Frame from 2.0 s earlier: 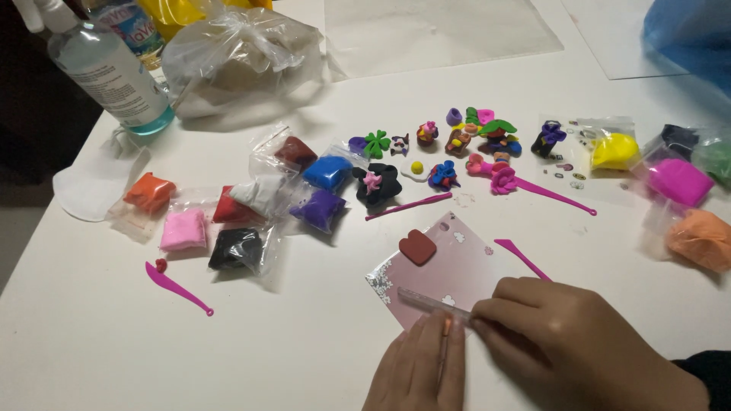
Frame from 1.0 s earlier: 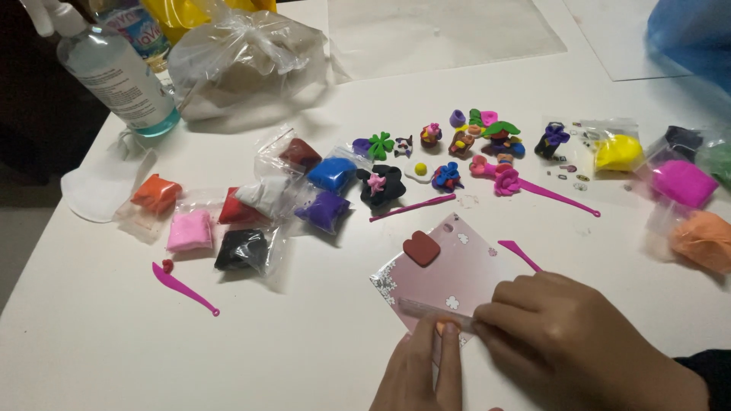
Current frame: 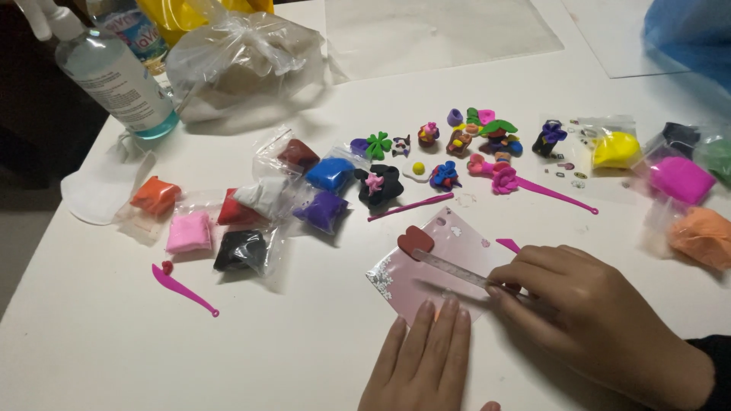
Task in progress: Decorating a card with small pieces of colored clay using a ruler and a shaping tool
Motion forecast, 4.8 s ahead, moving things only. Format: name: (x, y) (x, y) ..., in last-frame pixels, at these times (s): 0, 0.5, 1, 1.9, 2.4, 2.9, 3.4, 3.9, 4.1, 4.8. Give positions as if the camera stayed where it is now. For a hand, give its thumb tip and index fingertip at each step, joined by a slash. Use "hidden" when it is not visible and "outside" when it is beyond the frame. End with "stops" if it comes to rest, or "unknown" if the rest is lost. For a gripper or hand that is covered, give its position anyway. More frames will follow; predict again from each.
pink patterned card: (439, 274) (447, 283) (447, 285) (444, 285) (449, 291) (450, 291) (448, 296) (448, 296) (445, 295) (451, 309)
clear plastic ruler: (480, 280) (479, 272) (479, 273) (483, 320) (479, 314) (487, 323) (477, 328) (478, 329) (475, 326) (495, 305)
small flat orange clay piece: (450, 309) (452, 302) (461, 301) (456, 303) (457, 302) (457, 311) (457, 314) (456, 317) (456, 318) (461, 324)
left hand: (502, 398)/(463, 313) (480, 394)/(441, 273) (478, 377)/(455, 296) (464, 388)/(453, 283) (457, 396)/(456, 297) (456, 392)/(459, 305) (461, 387)/(461, 315) (457, 392)/(462, 310) (453, 393)/(459, 308) (433, 361)/(408, 285)
right hand: (494, 296)/(492, 287) (498, 292)/(493, 280) (500, 293)/(494, 283) (517, 311)/(492, 311) (517, 305)/(496, 305) (530, 309)/(500, 307) (532, 312)/(488, 305) (525, 321)/(488, 309) (522, 325)/(483, 312) (538, 305)/(503, 293)

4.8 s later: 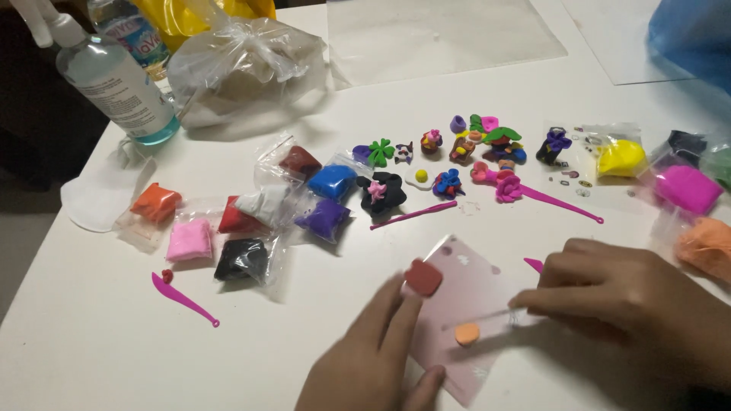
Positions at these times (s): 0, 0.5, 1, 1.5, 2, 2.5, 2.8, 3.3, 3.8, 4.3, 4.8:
pink patterned card: (457, 317) (424, 307) (436, 308) (440, 310) stops
clear plastic ruler: (503, 315) (479, 292) (475, 306) (479, 305) (486, 308) (479, 323) (539, 246) (543, 233) (486, 320) (486, 315) (488, 322)
pink angled-tip shaping tool: (535, 265) hidden hidden hidden hidden hidden (576, 339) (581, 297) (588, 242) stops
small flat orange clay piece: (467, 333) (443, 307) (455, 312) (467, 314) (467, 319) stops
left hand: (438, 370)/(413, 293) (454, 361)/(453, 339) (465, 357)/(466, 360) (472, 358)/(479, 320) (470, 360)/(476, 333) (470, 356)/(476, 328) (467, 354)/(475, 330) (477, 355)/(481, 331) (461, 334)/(472, 320) stops
right hand: (546, 315)/(510, 303) (510, 308)/(491, 289) (514, 315)/(481, 298) (510, 315)/(485, 303) (516, 320)/(493, 311) (506, 335)/(486, 327) (562, 288)/(550, 294) (559, 268)/(550, 271) (513, 334)/(497, 324) (519, 327)/(501, 328) (516, 334)/(498, 328)

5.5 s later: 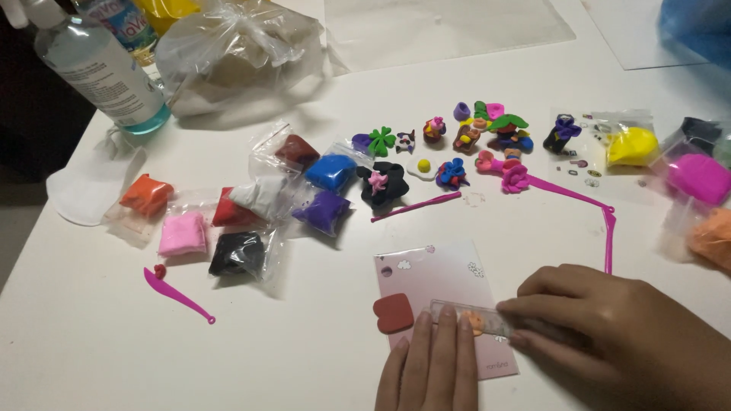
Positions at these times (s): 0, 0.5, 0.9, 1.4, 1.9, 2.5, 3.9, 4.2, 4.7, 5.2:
pink patterned card: (444, 308) (444, 308) (444, 308) (444, 308) (446, 310) (433, 333) (444, 329) stops
clear plastic ruler: (497, 323) (498, 324) (490, 316) (489, 322) (524, 278) (527, 323) (466, 356) stops
small flat orange clay piece: (473, 323) (473, 323) (473, 323) (473, 323) (473, 323) (450, 367) (445, 372) stops
left hand: (458, 347)/(467, 320) (464, 338)/(469, 320) (461, 338)/(474, 315) (461, 337)/(473, 318) (459, 348)/(467, 326) (423, 395)/(425, 366) (457, 374)/(436, 366) (450, 362)/(405, 342) (452, 367)/(451, 365) (451, 361)/(441, 353)
right hand: (514, 338)/(499, 317) (514, 337)/(507, 323) (530, 332)/(503, 310) (529, 334)/(497, 317) (567, 281)/(527, 263) (521, 380)/(490, 370) (503, 363)/(461, 340) (502, 365)/(457, 347) (494, 375)/(454, 348) (496, 365)/(460, 349)

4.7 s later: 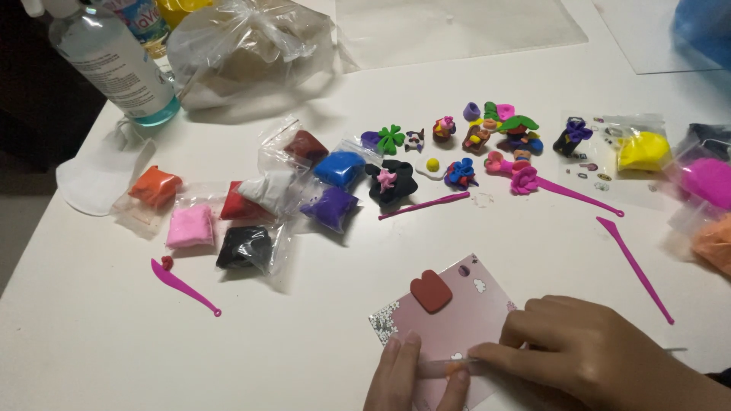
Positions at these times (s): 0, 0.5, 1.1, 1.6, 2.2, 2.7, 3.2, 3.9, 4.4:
clear plastic ruler: (474, 366) (472, 361) (472, 371) (490, 397) (478, 389) (481, 385) (472, 367) (477, 364) (495, 355)
left hand: (458, 366)/(459, 365) (459, 361)/(450, 352) (445, 376)/(424, 343) (454, 376)/(430, 354) (439, 377)/(421, 350) (433, 378)/(419, 349) (446, 371)/(404, 334) (437, 376)/(404, 332) (435, 382)/(422, 345)
right hand: (502, 376)/(462, 348) (505, 365)/(468, 349) (498, 378)/(469, 354) (522, 400)/(494, 378) (503, 391)/(481, 372) (524, 379)/(486, 363) (511, 373)/(463, 351) (493, 382)/(467, 355) (507, 369)/(479, 338)

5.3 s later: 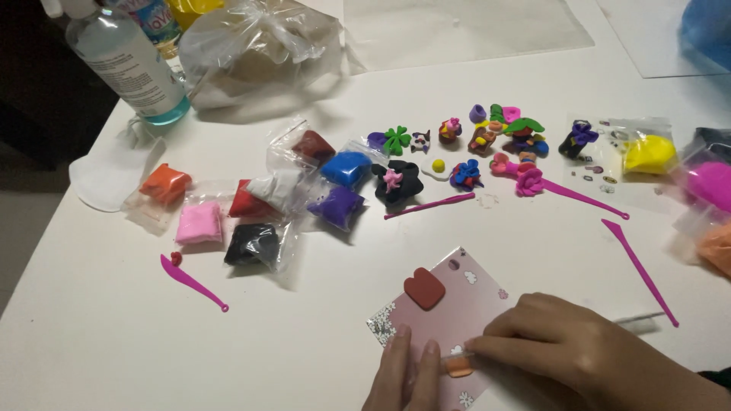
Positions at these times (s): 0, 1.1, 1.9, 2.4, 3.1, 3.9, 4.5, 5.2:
pink patterned card: (449, 326) (449, 326) (449, 326) (449, 326) (449, 326) (449, 326) (449, 326) (499, 363)
clear plastic ruler: (503, 348) (499, 331) (491, 362) (488, 367) (491, 364) (506, 331) (506, 358) (589, 231)
small flat orange clay piece: (458, 365) (458, 365) (458, 365) (458, 365) (458, 365) (458, 365) (458, 365) (460, 385)
left hand: (436, 379)/(436, 349) (450, 403)/(421, 342) (450, 404)/(440, 360) (453, 408)/(438, 362) (456, 410)/(438, 363) (449, 401)/(425, 346) (451, 401)/(432, 343) (434, 379)/(463, 305)
right hand: (506, 369)/(464, 345) (505, 349)/(483, 324) (483, 387)/(466, 354) (483, 390)/(461, 362) (488, 387)/(472, 368) (513, 356)/(484, 329) (521, 370)/(481, 352) (605, 252)/(613, 227)

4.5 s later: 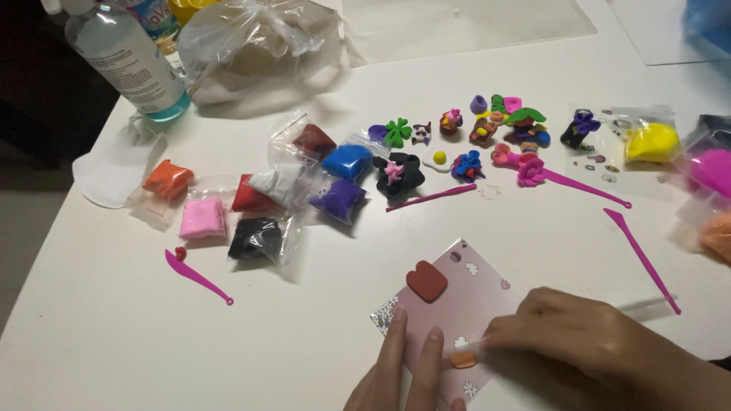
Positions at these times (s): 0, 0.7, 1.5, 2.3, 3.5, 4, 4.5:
pink patterned card: (452, 320) (501, 352) (502, 365) (506, 361) (501, 368) (505, 369) (485, 339)
clear plastic ruler: (508, 346) (592, 220) (579, 268) (543, 281) (521, 327) (516, 302) (528, 266)
small flat orange clay piece: (461, 358) (462, 372) (485, 335) (485, 335) (485, 335) (485, 335) (457, 318)
left hand: (454, 389)/(434, 332) (438, 368)/(466, 295) (497, 386)/(437, 313) (493, 385)/(451, 308) (478, 370)/(410, 287) (476, 367)/(412, 290) (479, 366)/(489, 355)
right hand: (523, 358)/(484, 340) (607, 241)/(616, 215) (555, 303)/(529, 294) (533, 312)/(508, 312) (504, 341)/(479, 326) (516, 317)/(493, 294) (556, 278)/(528, 254)

